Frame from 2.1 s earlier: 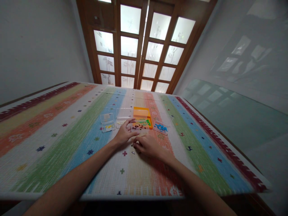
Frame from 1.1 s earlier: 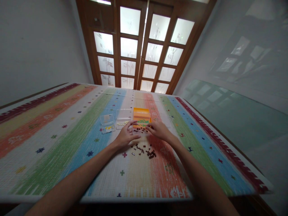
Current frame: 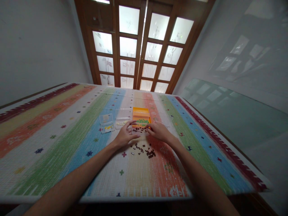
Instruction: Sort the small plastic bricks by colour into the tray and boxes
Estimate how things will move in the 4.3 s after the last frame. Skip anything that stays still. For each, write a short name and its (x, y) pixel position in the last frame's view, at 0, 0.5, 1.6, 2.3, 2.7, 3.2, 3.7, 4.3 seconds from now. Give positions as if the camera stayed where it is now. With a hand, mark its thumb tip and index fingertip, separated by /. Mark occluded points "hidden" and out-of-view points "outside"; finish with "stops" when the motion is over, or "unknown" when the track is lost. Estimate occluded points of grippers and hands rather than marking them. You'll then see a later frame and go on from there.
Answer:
right hand: (148, 129)/(145, 129) (138, 145)/(134, 146) (144, 130)/(143, 131) (148, 128)/(148, 129) (153, 144)/(151, 144) (158, 141)/(156, 143) (152, 130)/(150, 131) (155, 131)/(152, 132)

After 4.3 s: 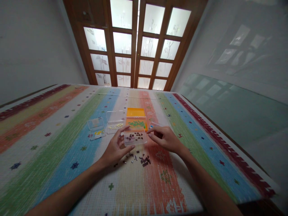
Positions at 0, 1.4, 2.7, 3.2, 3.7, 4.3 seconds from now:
left hand: (134, 146)/(129, 127) (134, 148)/(129, 129) (136, 152)/(133, 132) stops
right hand: (149, 135)/(147, 137) (145, 148)/(143, 148) (143, 145)/(143, 148) (147, 143)/(143, 144) (152, 162)/(148, 160) (154, 161)/(150, 162)

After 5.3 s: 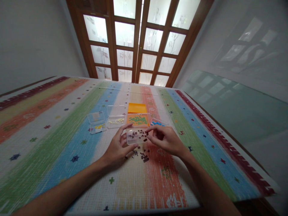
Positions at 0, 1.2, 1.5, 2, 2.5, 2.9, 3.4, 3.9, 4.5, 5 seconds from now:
left hand: (139, 146)/(132, 126) (139, 148)/(135, 128) (139, 147)/(134, 128) (136, 143)/(131, 124) (136, 143)/(131, 124) (138, 145)/(134, 126) (140, 149)/(137, 130) (138, 147)/(134, 127) (137, 144)/(132, 125) (139, 149)/(136, 129)
right hand: (149, 136)/(146, 134) (149, 134)/(145, 133) (150, 134)/(146, 132) (153, 152)/(151, 151) (152, 152)/(150, 154) (150, 140)/(149, 141) (148, 139)/(146, 141) (151, 143)/(150, 145) (150, 152)/(147, 155) (150, 135)/(146, 135)

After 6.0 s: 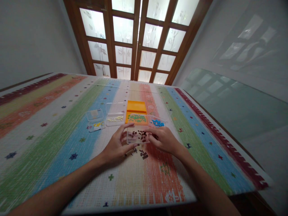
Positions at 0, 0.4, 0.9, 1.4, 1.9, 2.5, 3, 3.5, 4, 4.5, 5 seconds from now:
left hand: (138, 145)/(135, 125) (138, 145)/(134, 125) (138, 145)/(134, 125) (138, 144)/(134, 125) (137, 144)/(134, 125) (137, 144)/(133, 125) (134, 140)/(130, 122) stops
right hand: (150, 135)/(143, 133) (150, 135)/(144, 136) (149, 142)/(141, 141) (148, 143)/(141, 135) (148, 145)/(140, 135) (147, 150)/(138, 139) (151, 153)/(148, 153) (149, 156)/(146, 155) (150, 154)/(147, 154) (149, 155)/(148, 154) (149, 155)/(148, 156)

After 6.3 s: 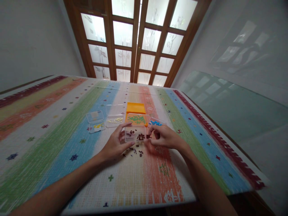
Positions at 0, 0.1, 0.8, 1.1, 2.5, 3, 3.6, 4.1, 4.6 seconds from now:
bunch of brown bricks: (148, 136) (147, 134) (143, 132) (143, 133) (142, 133) hidden hidden hidden hidden
right hand: (150, 141)/(149, 138) (149, 138)/(148, 135) (146, 135)/(143, 133) (146, 135)/(145, 136) (146, 134)/(144, 135) (146, 145)/(136, 139) (149, 151)/(135, 138) (147, 157)/(134, 134) (145, 163)/(132, 135)

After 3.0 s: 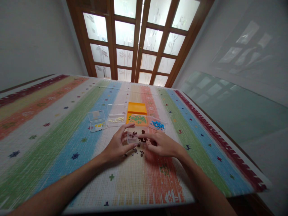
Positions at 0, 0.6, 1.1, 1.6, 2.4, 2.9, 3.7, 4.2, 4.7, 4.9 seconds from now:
clear plastic box with brown bricks: (138, 136) (138, 136) (139, 137) (139, 137) (136, 133) (134, 131) (140, 140) stops
left hand: (138, 145)/(135, 126) (138, 145)/(135, 127) (138, 147)/(137, 129) (138, 147)/(137, 129) (136, 142)/(132, 123) (134, 139)/(129, 120) (140, 148)/(138, 130) stops
right hand: (147, 145)/(137, 139) (150, 151)/(136, 137) (149, 157)/(135, 133) (146, 163)/(133, 134) (150, 158)/(144, 151) (145, 157)/(141, 158) (144, 139)/(141, 141) (146, 142)/(141, 143) (144, 140)/(140, 141) (143, 137)/(141, 139)

